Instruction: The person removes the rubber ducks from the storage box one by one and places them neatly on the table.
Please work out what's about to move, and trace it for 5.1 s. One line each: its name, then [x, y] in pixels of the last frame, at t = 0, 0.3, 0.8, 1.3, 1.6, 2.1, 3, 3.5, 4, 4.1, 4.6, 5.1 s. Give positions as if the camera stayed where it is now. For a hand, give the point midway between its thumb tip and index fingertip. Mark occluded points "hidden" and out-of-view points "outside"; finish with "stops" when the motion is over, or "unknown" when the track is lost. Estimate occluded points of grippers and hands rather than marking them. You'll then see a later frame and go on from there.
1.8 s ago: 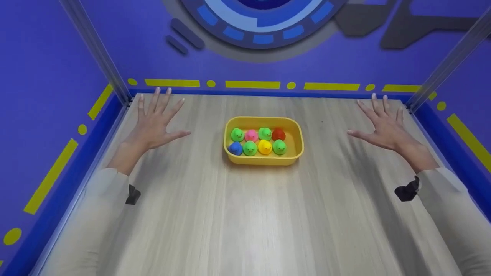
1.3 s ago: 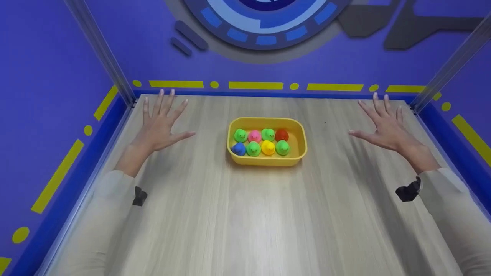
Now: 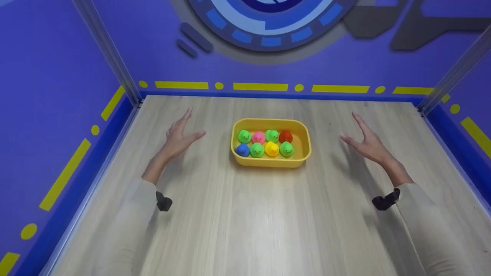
yellow plastic storage box: [271, 143] [271, 143] [271, 143] [271, 143] [271, 143] [271, 143] [271, 143] [271, 143] [267, 144] [266, 143] [258, 144] [255, 144]
green rubber duck: [286, 150] [286, 150] [286, 150] [286, 150] [286, 150] [286, 150] [286, 150] [286, 148] [287, 141] [287, 140] [289, 136] [297, 136]
left hand: [201, 123] [211, 133] [223, 139] [237, 141] [238, 141] [240, 140] [239, 139] [240, 141] [237, 140] [236, 140] [228, 141] [225, 142]
right hand: [349, 127] [341, 130] [328, 129] [308, 136] [300, 141] [290, 149] [286, 153] [285, 150] [287, 144] [287, 143] [290, 138] [298, 139]

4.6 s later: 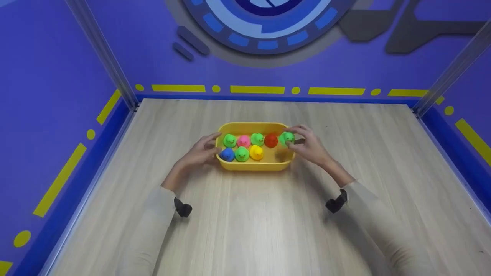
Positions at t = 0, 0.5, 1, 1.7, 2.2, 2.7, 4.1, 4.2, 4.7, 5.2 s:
green rubber duck: [286, 139] [294, 139] [300, 141] [302, 142] [302, 149] stops
right hand: [288, 141] [295, 142] [302, 145] [303, 143] [304, 152] [303, 152] [296, 135] [292, 134] [272, 139] [259, 152]

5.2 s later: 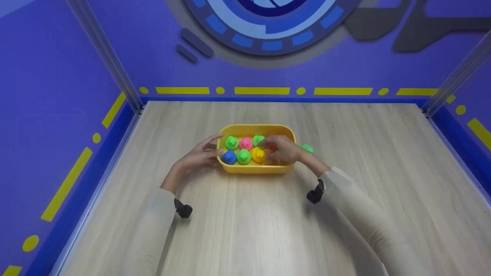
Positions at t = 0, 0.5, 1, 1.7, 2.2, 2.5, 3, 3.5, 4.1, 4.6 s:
yellow rubber duck: [259, 155] [259, 155] [259, 157] [263, 152] [274, 145] [281, 142] [293, 139] [302, 138] [312, 142] [316, 144]
right hand: [265, 155] [260, 158] [261, 161] [263, 157] [273, 149] [280, 146] [294, 142] [303, 143] [312, 144] [317, 147]

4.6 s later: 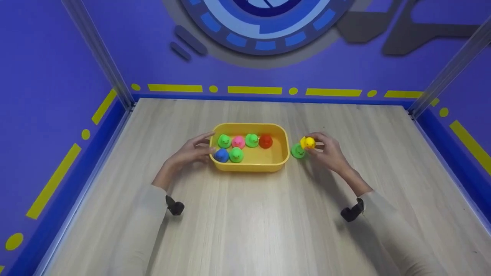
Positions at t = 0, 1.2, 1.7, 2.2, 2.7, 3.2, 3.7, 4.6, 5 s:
yellow rubber duck: [308, 143] [314, 149] stops
right hand: [308, 146] [316, 152] [316, 156] [315, 155] [314, 153] [308, 144] [298, 135] [268, 134] [255, 143]

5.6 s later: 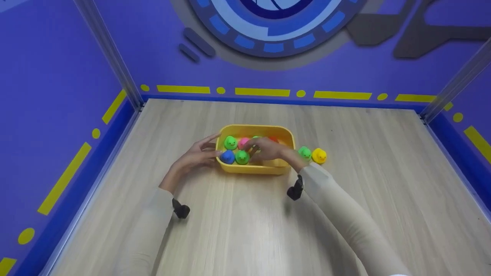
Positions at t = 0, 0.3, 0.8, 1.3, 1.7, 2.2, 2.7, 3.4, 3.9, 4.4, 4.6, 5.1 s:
green rubber duck: [242, 157] [243, 158] [243, 159] [251, 152] [258, 148] [264, 146] [276, 141] [295, 139] [311, 142] [317, 146] [319, 147] [331, 148]
right hand: [249, 158] [246, 161] [246, 164] [254, 155] [260, 152] [265, 151] [275, 146] [296, 144] [311, 145] [318, 149] [319, 149] [332, 151]

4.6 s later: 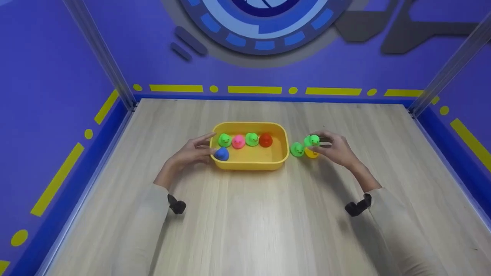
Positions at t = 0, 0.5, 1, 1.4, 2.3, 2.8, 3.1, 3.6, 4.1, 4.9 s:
green rubber duck: [311, 142] [323, 143] [330, 149] [329, 153] stops
right hand: [312, 144] [324, 146] [332, 151] [330, 155] [329, 156] [328, 158] [331, 153] [323, 136] [294, 126] [249, 139]

